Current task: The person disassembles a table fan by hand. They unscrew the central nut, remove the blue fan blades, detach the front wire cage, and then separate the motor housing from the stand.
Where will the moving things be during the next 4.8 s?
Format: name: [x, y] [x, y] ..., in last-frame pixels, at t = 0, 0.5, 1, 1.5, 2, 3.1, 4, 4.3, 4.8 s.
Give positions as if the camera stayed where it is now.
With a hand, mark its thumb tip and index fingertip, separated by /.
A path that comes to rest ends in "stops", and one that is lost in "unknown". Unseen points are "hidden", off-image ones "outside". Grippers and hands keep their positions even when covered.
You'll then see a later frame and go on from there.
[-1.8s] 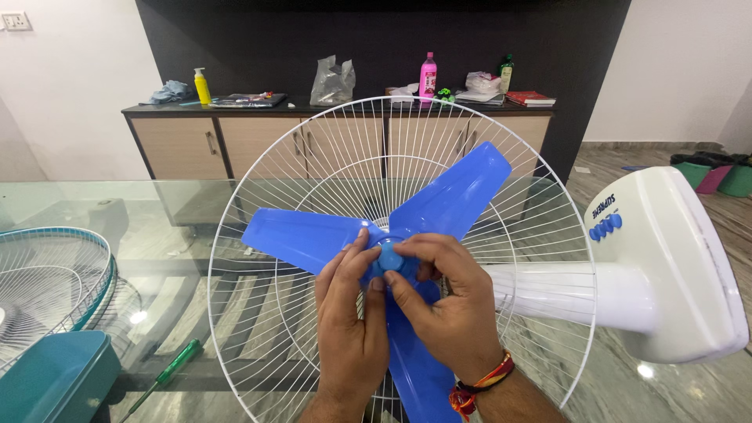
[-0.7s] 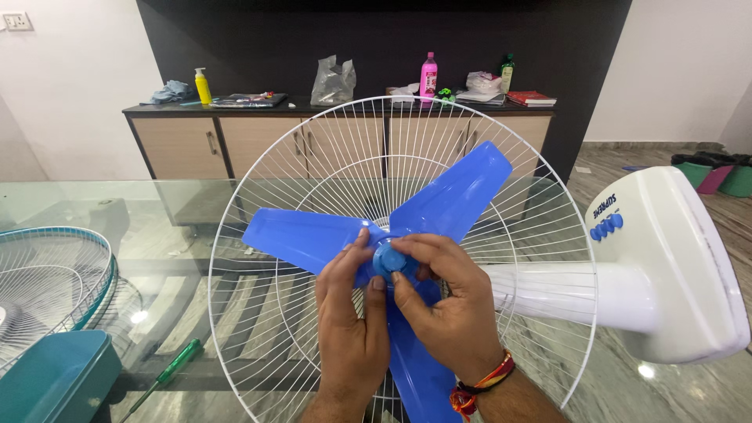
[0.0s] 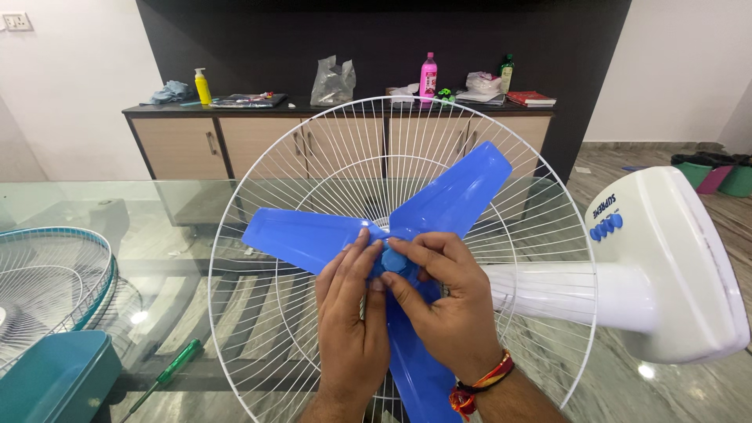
blue blade cap nut: [392, 260] [392, 260] [392, 259] [392, 261] [393, 259] [390, 260] [396, 263] [416, 243] [380, 260]
blue three-blade fan propeller: [389, 253] [389, 253] [389, 252] [390, 254] [389, 252] [389, 253] [389, 254] [390, 259] [398, 280]
left hand: [377, 279]/[376, 247] [380, 281]/[378, 253] [381, 278]/[379, 257] [380, 280]/[379, 248] [383, 280]/[379, 253] [379, 280]/[377, 252] [379, 281]/[363, 243] [390, 286]/[381, 253] [369, 287]/[342, 239]
right hand: [388, 278]/[393, 242] [390, 278]/[397, 254] [395, 283]/[394, 249] [387, 281]/[392, 245] [392, 284]/[397, 239] [387, 282]/[392, 249] [388, 285]/[395, 245] [413, 258]/[426, 236] [401, 269]/[393, 271]

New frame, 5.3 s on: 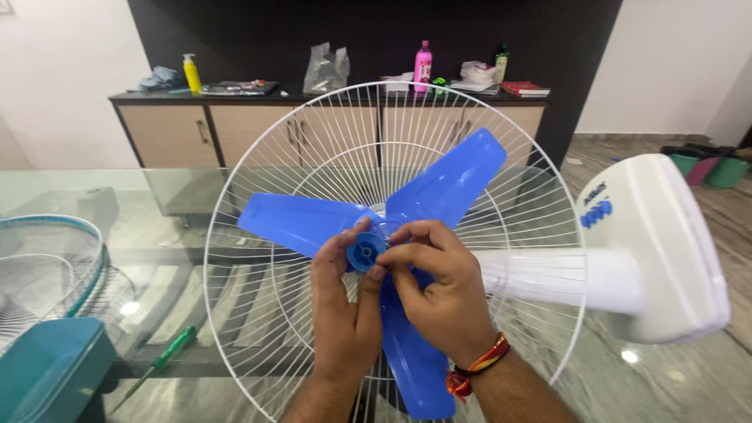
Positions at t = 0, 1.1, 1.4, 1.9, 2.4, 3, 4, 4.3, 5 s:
blue blade cap nut: [365, 251] [195, 332] [180, 341] [156, 347] [126, 355] stops
blue three-blade fan propeller: [385, 246] [385, 246] [385, 246] [385, 246] [381, 273] [372, 277] [372, 267] [369, 277] [368, 281]
left hand: [375, 267]/[353, 236] [217, 331]/[199, 331] [201, 346]/[178, 345] [159, 327]/[147, 311] [376, 269]/[370, 215] [369, 283]/[349, 240] [350, 288]/[342, 302] [296, 261]/[277, 238] [343, 289]/[337, 272]
right hand: [393, 265]/[383, 261] [418, 370]/[424, 283] [420, 366]/[428, 281] [407, 354]/[417, 281] [403, 322]/[412, 290] [426, 293]/[405, 260] [395, 325]/[386, 308] [437, 295]/[422, 262] [431, 318]/[445, 310]

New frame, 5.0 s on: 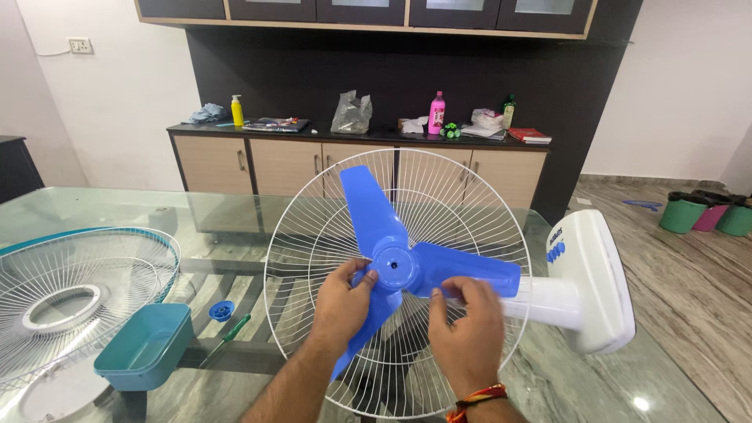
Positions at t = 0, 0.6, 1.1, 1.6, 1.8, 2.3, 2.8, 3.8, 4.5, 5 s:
blue three-blade fan propeller: [392, 266] [398, 265] [392, 261] [233, 227] [151, 245] [16, 311] [208, 271] stops
left hand: [374, 271]/[370, 262] [387, 294]/[381, 289] [355, 271]/[368, 279] [210, 236]/[221, 238] [132, 242]/[151, 251] outside/[33, 318] [169, 268]/[180, 274] [403, 301]/[375, 259] [414, 295]/[382, 255] [415, 296]/[379, 253]
right hand: [434, 291]/[444, 287] [420, 296]/[435, 271] [431, 282]/[425, 265] [408, 274]/[411, 254] [392, 271]/[396, 249] [406, 286]/[419, 261] [412, 302]/[420, 273] [425, 311]/[424, 273] [389, 269]/[405, 237] [391, 262]/[406, 238]

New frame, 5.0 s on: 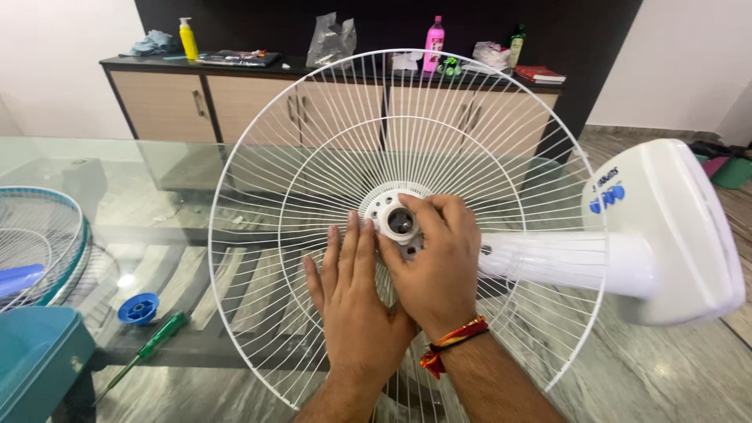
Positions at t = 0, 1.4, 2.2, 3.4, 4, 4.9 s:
left hand: [415, 284]/[362, 226] [409, 291]/[356, 230] [417, 298]/[368, 233] [412, 304]/[370, 227] [416, 307]/[371, 232] [423, 307]/[372, 227]
right hand: [380, 238]/[403, 203] [372, 237]/[400, 202] [400, 252]/[381, 211] [379, 255]/[397, 203] [393, 250]/[396, 217] [397, 256]/[389, 216]

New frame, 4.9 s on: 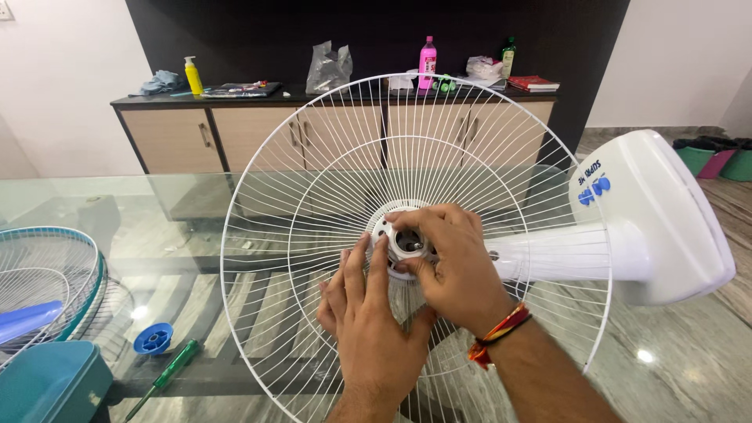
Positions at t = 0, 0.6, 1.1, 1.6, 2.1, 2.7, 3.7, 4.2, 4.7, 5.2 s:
left hand: [433, 311]/[379, 237] [435, 311]/[381, 245] [433, 315]/[374, 240] [436, 313]/[380, 236] [432, 313]/[381, 240] [424, 312]/[376, 238] [432, 315]/[374, 241] [422, 315]/[375, 240] [415, 315]/[374, 242] [413, 315]/[372, 240]
right hand: [404, 263]/[395, 225] [406, 263]/[389, 223] [397, 262]/[404, 219] [394, 271]/[401, 218] [397, 261]/[393, 220] [383, 256]/[406, 217] [394, 263]/[408, 217] [395, 263]/[424, 229] [408, 273]/[436, 219] [408, 264]/[439, 240]

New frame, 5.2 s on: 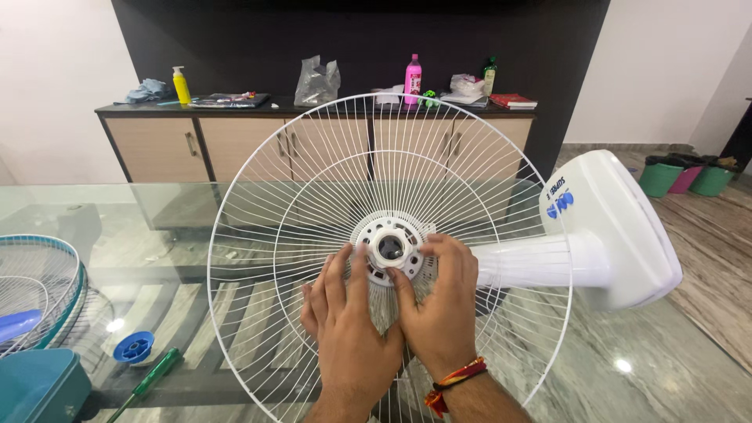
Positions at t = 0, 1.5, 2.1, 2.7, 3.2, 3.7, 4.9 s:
left hand: [396, 321]/[357, 249] [401, 313]/[363, 259] [395, 312]/[372, 262] [400, 308]/[361, 262] [398, 315]/[359, 252] [395, 312]/[375, 273] [396, 307]/[361, 262]
right hand: [391, 272]/[420, 250] [420, 266]/[439, 230] [394, 281]/[435, 230] [402, 283]/[435, 230] [405, 282]/[433, 231] [402, 284]/[432, 231] [398, 284]/[428, 232]

